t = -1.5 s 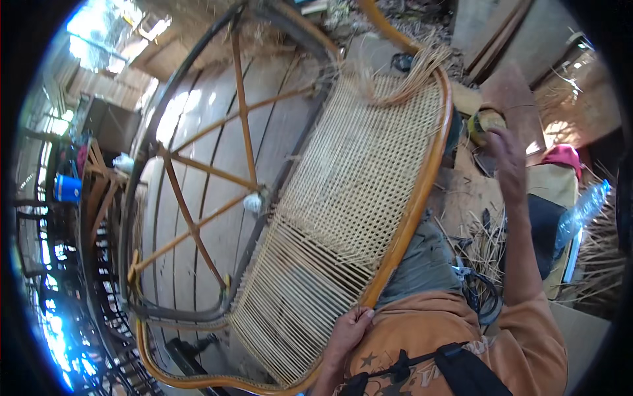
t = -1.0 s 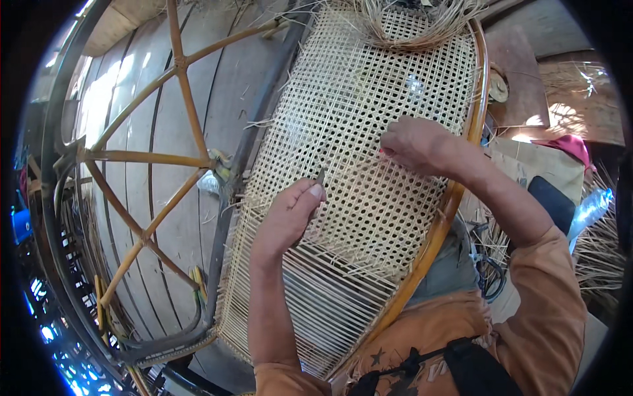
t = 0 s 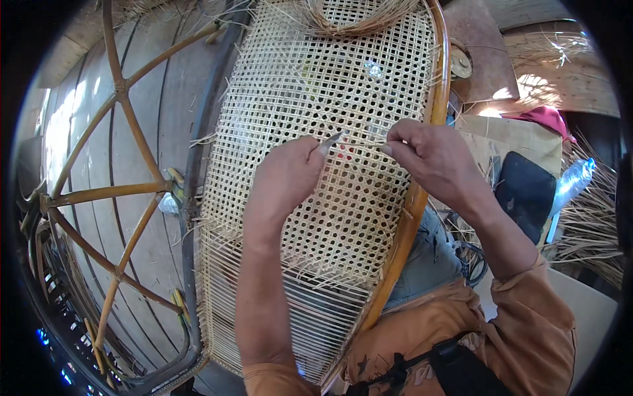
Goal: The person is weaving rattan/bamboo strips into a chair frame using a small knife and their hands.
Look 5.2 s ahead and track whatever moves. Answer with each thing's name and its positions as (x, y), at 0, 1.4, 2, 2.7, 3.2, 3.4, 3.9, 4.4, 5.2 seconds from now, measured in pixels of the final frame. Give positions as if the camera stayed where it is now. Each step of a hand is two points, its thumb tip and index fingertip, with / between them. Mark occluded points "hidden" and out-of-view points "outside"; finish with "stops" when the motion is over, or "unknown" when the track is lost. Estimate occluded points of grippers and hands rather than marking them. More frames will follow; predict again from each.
small knife with black handle: (324, 146) (287, 147) (288, 162) (333, 153) (275, 154) (274, 153) (283, 155) (278, 172) (282, 171)
thin rattan strip: (368, 145) (382, 144) (383, 144) (360, 151) (373, 152) (368, 147) (372, 147) (372, 142) (314, 157)
left hand: (325, 146)/(316, 163) (351, 149)/(339, 146) (353, 155)/(343, 155) (332, 156)/(311, 167) (338, 150)/(332, 150) (336, 156)/(329, 156) (344, 156)/(334, 157) (346, 157)/(333, 159) (283, 172)/(259, 181)
right hand: (388, 144)/(397, 147) (399, 150)/(405, 156) (394, 150)/(402, 154) (361, 150)/(375, 152) (379, 148)/(394, 151) (372, 153)/(384, 155) (373, 152)/(384, 153) (380, 148)/(390, 151) (352, 129)/(363, 127)

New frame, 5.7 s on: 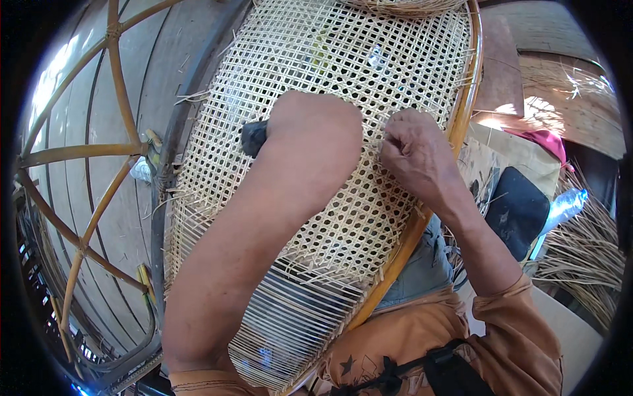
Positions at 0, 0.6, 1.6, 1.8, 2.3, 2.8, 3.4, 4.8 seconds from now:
small knife with black handle: (257, 137) (256, 136) (200, 182) (183, 202) (318, 133) (256, 157) (178, 198) (253, 194)
thin rattan strip: (374, 145) (357, 147) (339, 128) (378, 126) (385, 131) (318, 150) (289, 159) (317, 151)
left hand: (334, 138)/(328, 138) (346, 141)/(322, 139) (296, 143)/(267, 157) (267, 138)/(243, 150) (342, 145)/(313, 161) (273, 162)/(246, 180) (200, 203)/(187, 211) (269, 128)/(275, 154)
right hand: (391, 139)/(402, 144) (372, 140)/(379, 135) (380, 140)/(378, 137) (405, 130)/(408, 122) (417, 145)/(429, 138) (400, 136)/(405, 125) (450, 108)/(446, 98) (468, 126)/(483, 109)

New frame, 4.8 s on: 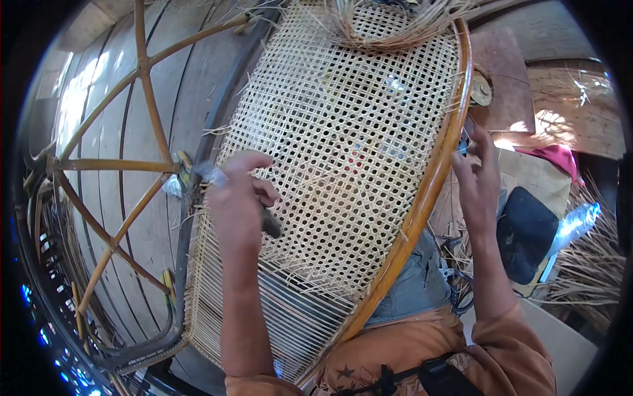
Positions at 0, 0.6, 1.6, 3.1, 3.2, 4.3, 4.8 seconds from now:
small knife with black handle: (259, 213) (446, 141) (420, 109) (412, 132) (410, 131) (404, 136) (435, 111)
left hand: (270, 163)/(280, 182) (367, 195)/(363, 172) (357, 180)/(362, 164) (359, 202)/(367, 183) (360, 203)/(368, 185) (354, 220)/(360, 200) (364, 232)/(365, 209)
right hand: (457, 152)/(474, 132) (466, 121)/(458, 100) (383, 101)/(394, 99) (371, 128)/(382, 125) (369, 128)/(381, 125) (360, 133)/(374, 129) (397, 95)/(404, 98)

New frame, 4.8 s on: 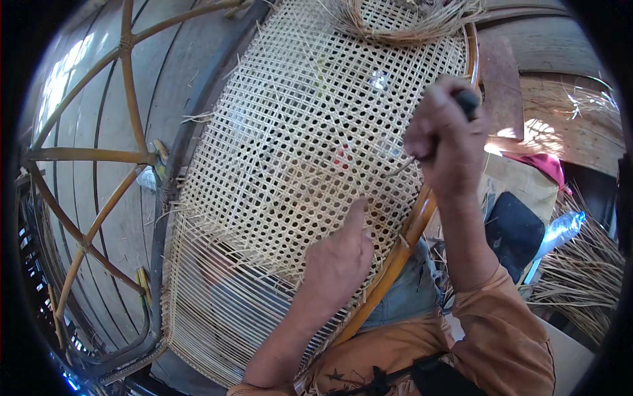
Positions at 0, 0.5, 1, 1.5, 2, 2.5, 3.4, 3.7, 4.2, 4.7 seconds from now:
small knife with black handle: (455, 114) (405, 94) (397, 115) (380, 138) (360, 119) (374, 123) (357, 139) (339, 146) (469, 124) (442, 121)
left hand: (359, 234)/(361, 210) (361, 242)/(373, 228) (365, 245)/(373, 236) (380, 264)/(377, 261) (347, 241)/(351, 231) (320, 193)/(324, 178) (320, 217)/(328, 194) (332, 205)/(330, 193) (351, 265)/(353, 243) (352, 262)/(353, 241)
right hand: (419, 92)/(422, 96) (370, 81)/(382, 86) (352, 108)/(367, 105) (341, 133)/(354, 127) (316, 117)/(332, 116) (330, 117)/(344, 116) (314, 138)/(328, 132) (303, 151)/(320, 139) (436, 108)/(442, 110) (404, 108)/(417, 106)

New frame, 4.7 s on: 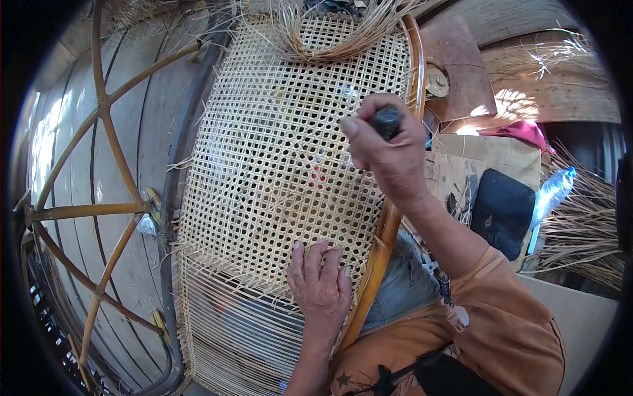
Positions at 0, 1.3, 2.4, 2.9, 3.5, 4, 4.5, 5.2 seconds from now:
small knife with black handle: (385, 124) (232, 325) (250, 229) (282, 195) (242, 193) (191, 210) (206, 219) (182, 212)
thin rattan strip: hidden hidden (310, 186) (316, 186) (329, 180) (294, 190) (307, 192) (282, 192)
left hand: (342, 270)/(338, 251) (212, 317)/(231, 302) (246, 192)/(263, 202) (277, 199)/(266, 203) (293, 198)/(289, 196) (266, 193)/(240, 202) (271, 198)/(259, 202) (261, 192)/(241, 200)
right hand: (346, 122)/(360, 116) (275, 220)/(261, 193) (314, 175)/(315, 166) (326, 188)/(341, 189) (327, 182)/(344, 187) (311, 172)/(315, 157) (319, 189)/(332, 193) (317, 193)/(311, 187)

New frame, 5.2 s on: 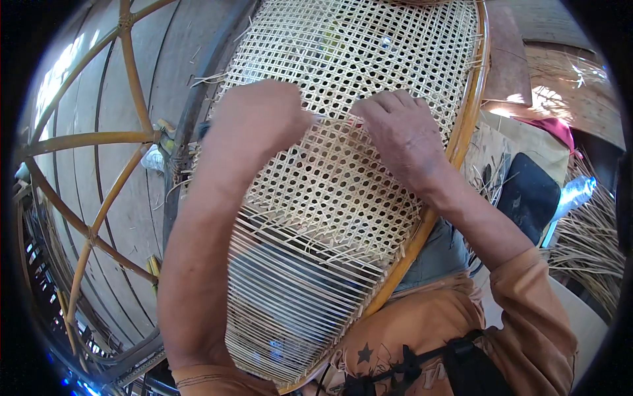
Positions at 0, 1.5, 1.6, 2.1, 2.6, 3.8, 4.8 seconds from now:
small knife with black handle: (206, 130) (241, 126) (237, 128) (188, 181) (243, 129) (306, 117) (281, 138)
thin rattan strip: (334, 119) (338, 122) (333, 118) (313, 132) (346, 131) (379, 113) (335, 131)
left hand: (310, 115)/(281, 122) (323, 132)/(304, 127) (318, 130)/(299, 124) (283, 136)/(252, 150) (305, 133)/(296, 134) (297, 131)/(274, 127) (289, 151)/(266, 163)
right hand: (374, 126)/(368, 118) (358, 131)/(352, 125) (353, 129)/(350, 127) (342, 116)/(341, 113) (352, 131)/(363, 134) (394, 113)/(396, 98) (384, 115)/(387, 110)

